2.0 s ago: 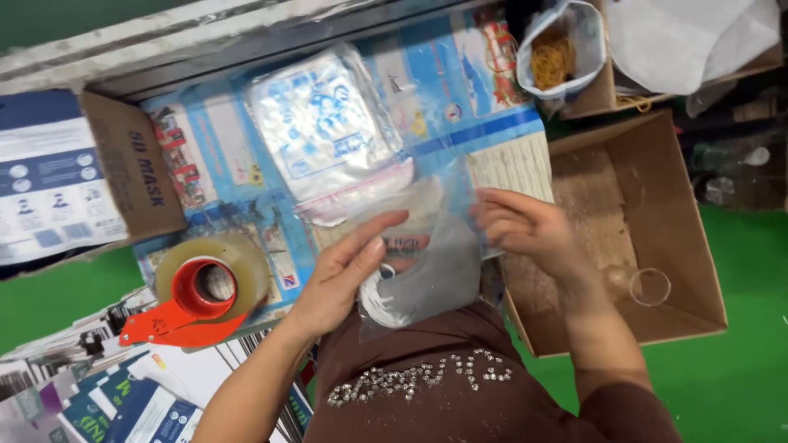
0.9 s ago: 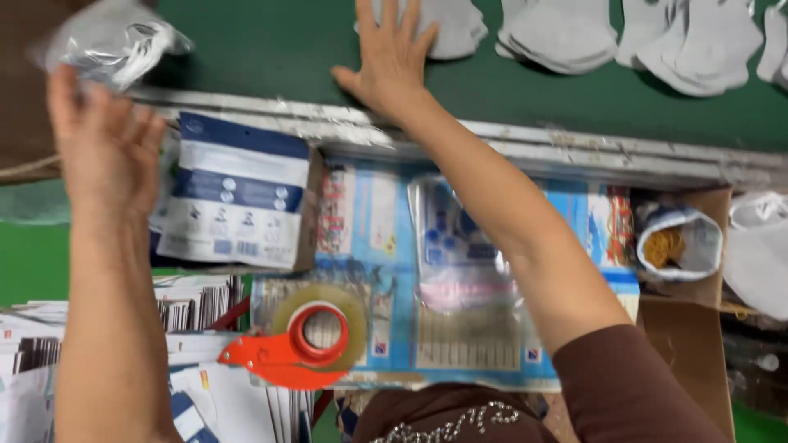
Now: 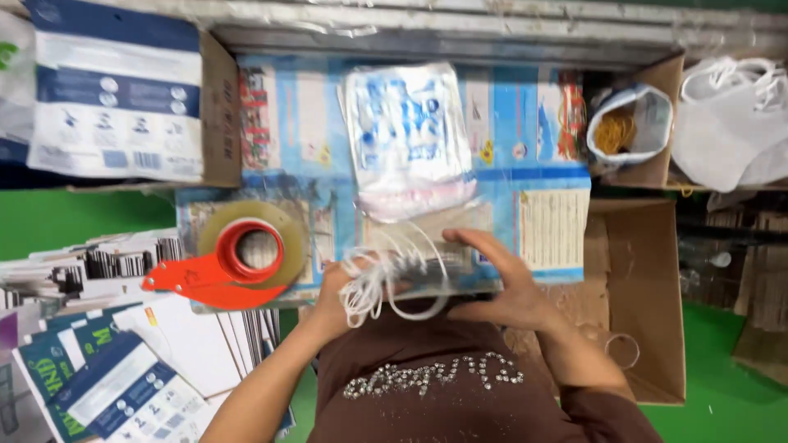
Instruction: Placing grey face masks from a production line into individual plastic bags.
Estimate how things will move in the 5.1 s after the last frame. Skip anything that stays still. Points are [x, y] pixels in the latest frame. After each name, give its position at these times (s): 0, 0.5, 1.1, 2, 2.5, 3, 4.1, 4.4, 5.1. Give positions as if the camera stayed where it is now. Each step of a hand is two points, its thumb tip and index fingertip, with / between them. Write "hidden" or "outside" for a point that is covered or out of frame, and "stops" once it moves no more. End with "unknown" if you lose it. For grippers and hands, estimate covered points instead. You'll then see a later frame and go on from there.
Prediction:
stack of grey face masks: [412, 273] [456, 288] [449, 302] [493, 192] [462, 102] [420, 79] [459, 158] [471, 193] [456, 268]
clear plastic bag: hidden hidden hidden hidden hidden hidden [379, 145] [406, 162] [456, 259]
pile of clear bags with blue print: [409, 141] [409, 141] [409, 141] [412, 130] [412, 144] [381, 134] stops
left hand: [405, 283]/[397, 251] [392, 306]/[427, 243] [440, 300]/[439, 282] [414, 159]/[411, 159] [401, 148]/[375, 114] [386, 160]/[327, 131] [394, 135]/[388, 136] [421, 167]/[419, 163] [470, 290]/[460, 211]
right hand: [453, 312]/[453, 233] [475, 300]/[482, 259] [448, 294]/[446, 260] [472, 207]/[476, 182] [450, 130]/[460, 98] [428, 105]/[437, 82] [445, 185]/[454, 159] [462, 207]/[458, 184] [462, 276]/[459, 264]

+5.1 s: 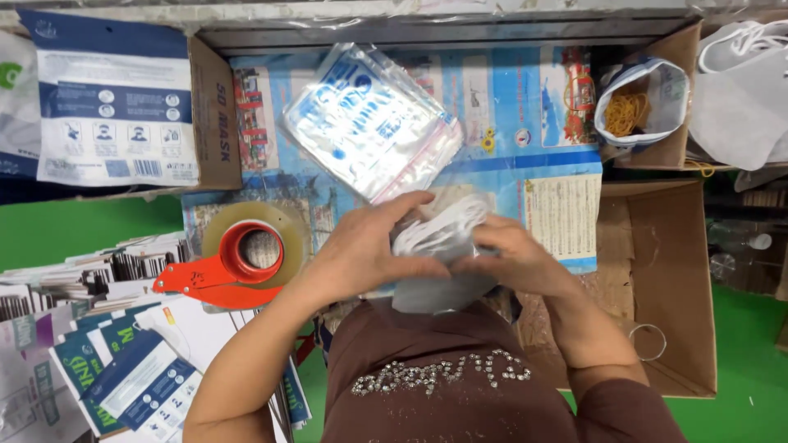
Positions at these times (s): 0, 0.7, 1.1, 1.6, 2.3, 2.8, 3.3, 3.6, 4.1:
stack of grey face masks: [443, 261] [427, 256] [433, 283] [458, 258] [470, 315] [413, 229] hidden hidden hidden
stack of grey face masks: hidden hidden hidden hidden hidden hidden outside outside [379, 205]
clear plastic bag: [443, 252] [428, 241] [432, 265] [455, 243] [471, 307] [410, 226] hidden hidden hidden
left hand: [450, 284]/[441, 202] [431, 247]/[424, 231] [429, 276]/[418, 195] [432, 230]/[446, 210] [404, 271]/[424, 269] [340, 222]/[336, 212] [184, 139]/[169, 97] [223, 204]/[225, 172] [377, 222]/[362, 188]
right hand: [455, 270]/[451, 258] [447, 225]/[447, 208] [430, 205]/[424, 180] [666, 297]/[669, 307] [523, 255]/[522, 256] [484, 162]/[488, 128] outside outside [416, 229]/[405, 183]

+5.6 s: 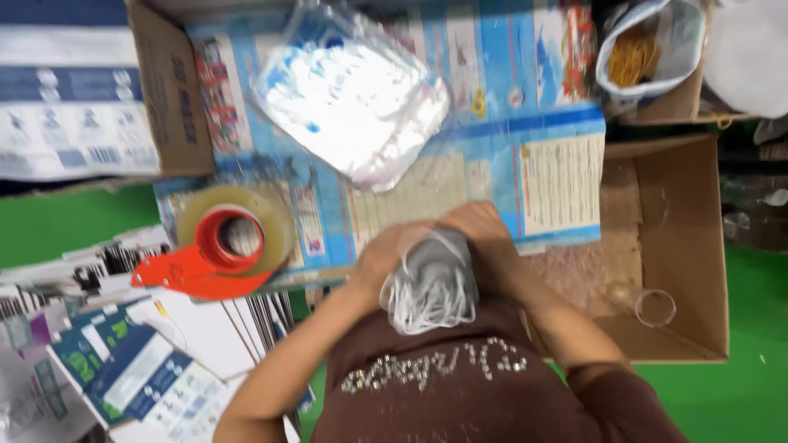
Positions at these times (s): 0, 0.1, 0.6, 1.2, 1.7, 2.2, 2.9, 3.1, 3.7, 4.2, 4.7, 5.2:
stack of grey face masks: [433, 273] [433, 257] [449, 202] [437, 256] [483, 178] [437, 128] [459, 203] [449, 244] [428, 232] [418, 228] [416, 276] [438, 233]
clear plastic bag: hidden hidden hidden hidden hidden [337, 108] [346, 178] [435, 232] [427, 219] [420, 212] [413, 253] [437, 213]
left hand: [430, 267]/[428, 227] [425, 271]/[425, 230] [376, 207]/[430, 225] [435, 249]/[442, 218] [372, 177]/[376, 168] [360, 101]/[353, 102] [377, 214]/[339, 123] [442, 265]/[453, 242] [427, 231]/[408, 217] [409, 224]/[402, 216] [406, 239]/[387, 172] [402, 219]/[397, 160]
right hand: [439, 246]/[437, 219] [445, 248]/[441, 219] [463, 237]/[454, 211] [442, 240]/[442, 194] [458, 192]/[476, 171] [419, 159]/[434, 119] [432, 223]/[438, 182] [435, 269]/[425, 224] [450, 222]/[446, 209] [552, 161]/[570, 148] [399, 194]/[394, 171] [714, 149]/[711, 153]

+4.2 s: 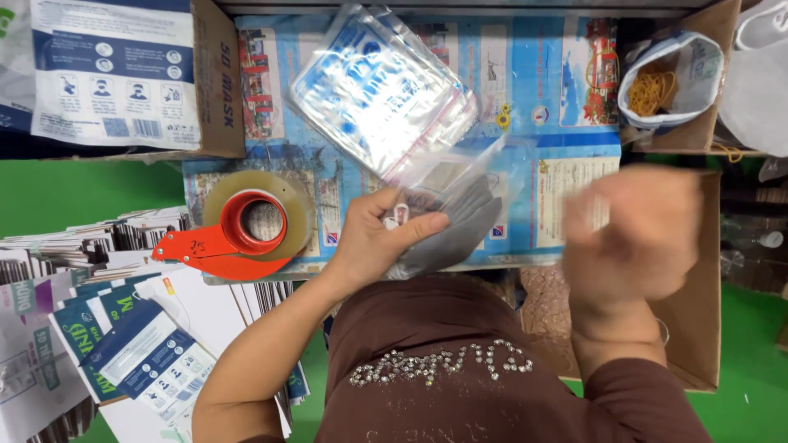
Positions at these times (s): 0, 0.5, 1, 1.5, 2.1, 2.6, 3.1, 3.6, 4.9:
stack of grey face masks: [449, 228] [449, 271] [468, 234] [505, 267] [464, 289] [194, 9] hidden hidden hidden
stack of grey face masks: hidden hidden hidden hidden hidden outside outside [312, 96] [418, 236]
clear plastic bag: [453, 212] [449, 249] [469, 215] [506, 246] [461, 286] [190, 6] hidden hidden hidden
left hand: [442, 223]/[434, 215] [440, 236]/[428, 170] [435, 217]/[434, 160] [477, 229]/[495, 204] [387, 256]/[412, 263] [142, 97]/[97, 66] [198, 169]/[200, 140] [308, 131]/[285, 76] [414, 258]/[409, 222]
right hand: [596, 172]/[619, 159] [442, 190]/[443, 166] [746, 177]/[743, 181] [566, 250]/[562, 222] [522, 250]/[516, 245] [466, 62]/[482, 11] outside [382, 82]/[365, 46] [435, 250]/[441, 204]

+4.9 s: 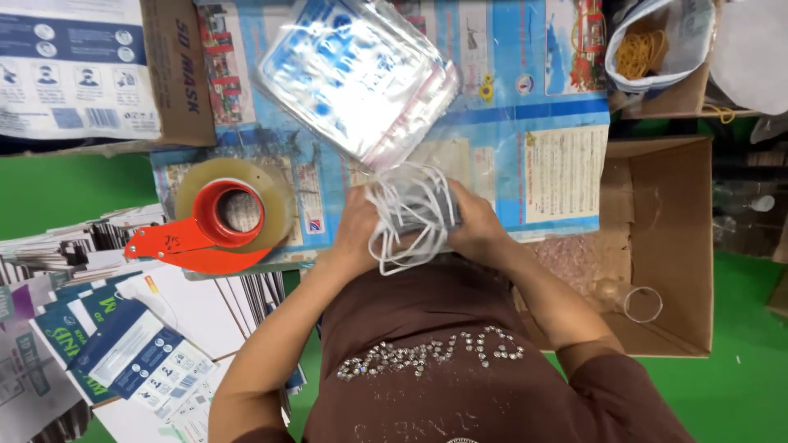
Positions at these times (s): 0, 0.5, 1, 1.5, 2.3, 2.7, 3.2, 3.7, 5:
stack of grey face masks: [416, 219] [472, 199] [454, 263] [480, 119] [458, 103] [468, 136] [459, 222] [414, 238] [415, 222]
clear plastic bag: hidden hidden hidden [363, 66] [343, 58] [340, 80] [446, 194] [405, 243] [416, 221]
left hand: [412, 241]/[405, 205] [427, 247]/[430, 215] [439, 252]/[455, 230] [389, 118]/[389, 92] [387, 85]/[382, 88] [399, 145]/[397, 136] [452, 246]/[448, 205] [438, 243]/[422, 194] [421, 206]/[420, 199]
right hand: [433, 232]/[438, 184] [466, 237]/[479, 198] [451, 220]/[440, 178] [453, 144]/[456, 120] [438, 134]/[450, 108] [449, 163]/[441, 137] [449, 241]/[433, 209] [459, 233]/[446, 216] [432, 224]/[428, 185]

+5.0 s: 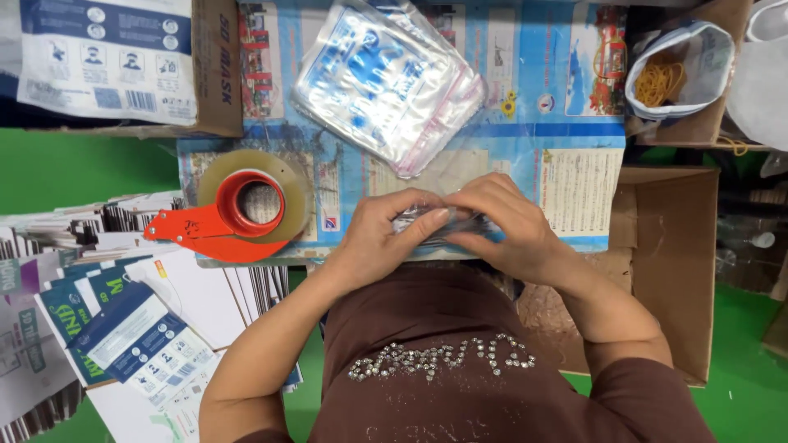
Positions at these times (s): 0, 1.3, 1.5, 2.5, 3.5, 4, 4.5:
stack of grey face masks: [437, 231] [444, 272] [442, 274] [459, 274] [503, 245] [478, 277] [252, 12]
clear plastic bag: [437, 231] [440, 253] [439, 251] [456, 252] [501, 222] [476, 275] [252, 7]
left hand: [443, 217]/[441, 210] [438, 248]/[435, 167] [440, 256]/[428, 162] [446, 247]/[444, 176] [468, 202]/[491, 180] [403, 240]/[419, 247] [163, 56]/[132, 29]
right hand: [452, 235]/[452, 197] [448, 184]/[445, 167] [443, 174]/[440, 147] [461, 190]/[465, 170] [591, 228]/[588, 214] [541, 233]/[528, 234] [466, 0]/outside

